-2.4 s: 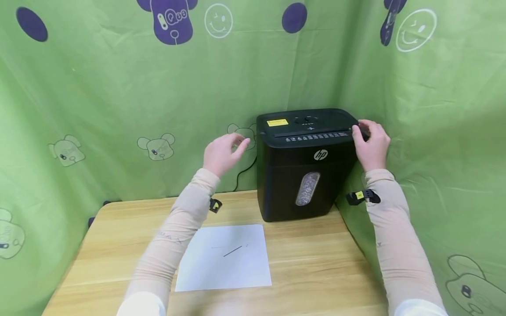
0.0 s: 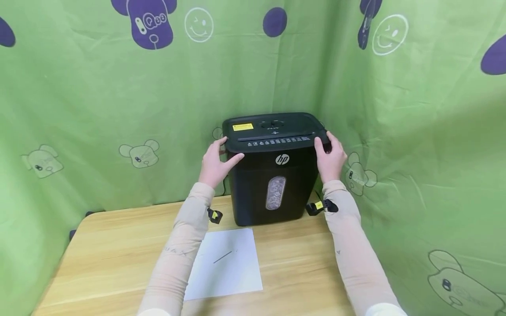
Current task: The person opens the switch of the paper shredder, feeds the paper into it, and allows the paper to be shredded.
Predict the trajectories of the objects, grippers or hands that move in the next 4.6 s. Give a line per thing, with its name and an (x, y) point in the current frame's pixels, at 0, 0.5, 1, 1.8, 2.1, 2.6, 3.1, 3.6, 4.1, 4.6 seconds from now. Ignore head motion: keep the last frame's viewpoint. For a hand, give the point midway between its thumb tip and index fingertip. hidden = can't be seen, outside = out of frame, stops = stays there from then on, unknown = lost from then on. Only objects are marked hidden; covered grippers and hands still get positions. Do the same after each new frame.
black HP paper shredder: (272, 169) (261, 171) (246, 172) (220, 174) (214, 174) (206, 174) stops
left hand: (247, 145) (234, 147) (215, 148) (184, 150) (177, 150) (169, 150) stops
right hand: (333, 134) (320, 139) (302, 142) (273, 143) (267, 144) (259, 144) (258, 145) (258, 145) (260, 135) (245, 108)

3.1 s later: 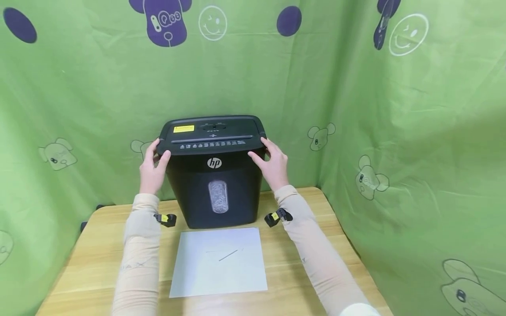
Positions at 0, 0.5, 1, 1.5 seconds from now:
right hand: (268, 145) (268, 144) (271, 135) (257, 107)

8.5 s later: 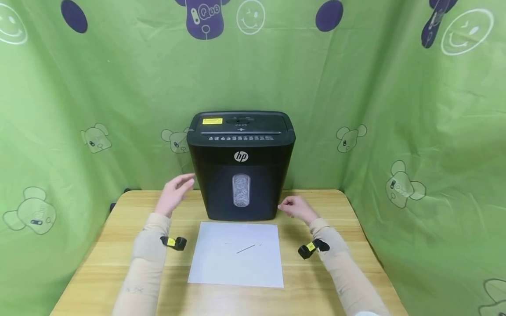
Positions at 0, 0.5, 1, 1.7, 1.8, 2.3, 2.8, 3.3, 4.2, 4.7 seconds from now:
white sheet of paper: (237, 253) (237, 253) (237, 253) (237, 253) (237, 253) (236, 251) (235, 237) (234, 230) (224, 215) (222, 211)
left hand: (207, 176) (208, 204) (206, 218) (204, 230) (204, 231) (198, 230) (192, 227) (208, 229) (213, 221) (210, 212)
right hand: (292, 207) (291, 220) (288, 227) (287, 230) (286, 229) (285, 230) (289, 229) (290, 226) (279, 228) (276, 224)

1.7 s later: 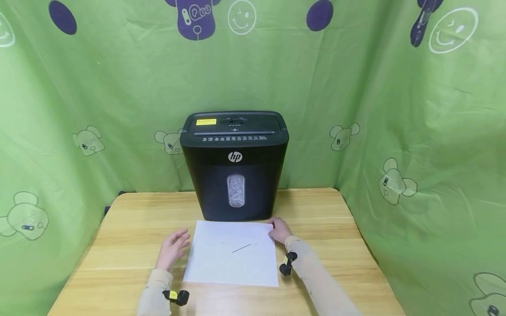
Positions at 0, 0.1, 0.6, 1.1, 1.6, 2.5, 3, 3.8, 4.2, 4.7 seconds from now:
white sheet of paper: (233, 253) (233, 253) (232, 251) (230, 238) (229, 231) (219, 215) (216, 211) (231, 207) (233, 198) (236, 174)
left hand: (200, 232) (200, 232) (194, 231) (187, 229) (203, 230) (208, 221) (205, 213) (215, 206) (215, 206) (214, 184)
right hand: (283, 229) (282, 228) (281, 229) (284, 228) (285, 225) (275, 228) (272, 224) (275, 206) (280, 199) (288, 178)

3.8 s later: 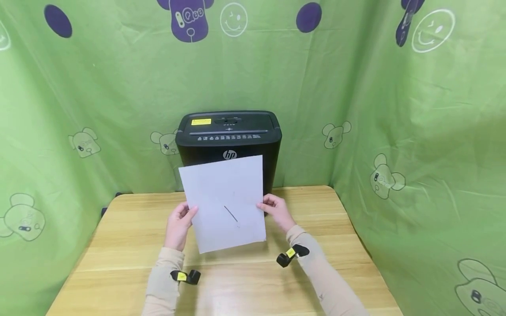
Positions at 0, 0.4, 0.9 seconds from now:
white sheet of paper: (226, 204) (228, 194) (230, 171)
left hand: (211, 204) (211, 204) (209, 182)
right hand: (270, 203) (275, 196) (282, 175)

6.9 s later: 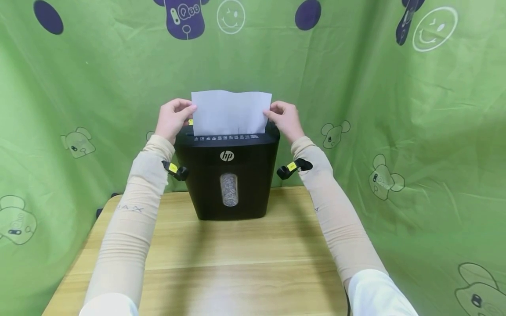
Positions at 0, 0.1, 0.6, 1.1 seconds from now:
white sheet of paper: (231, 113) (230, 115) (231, 120) (230, 123)

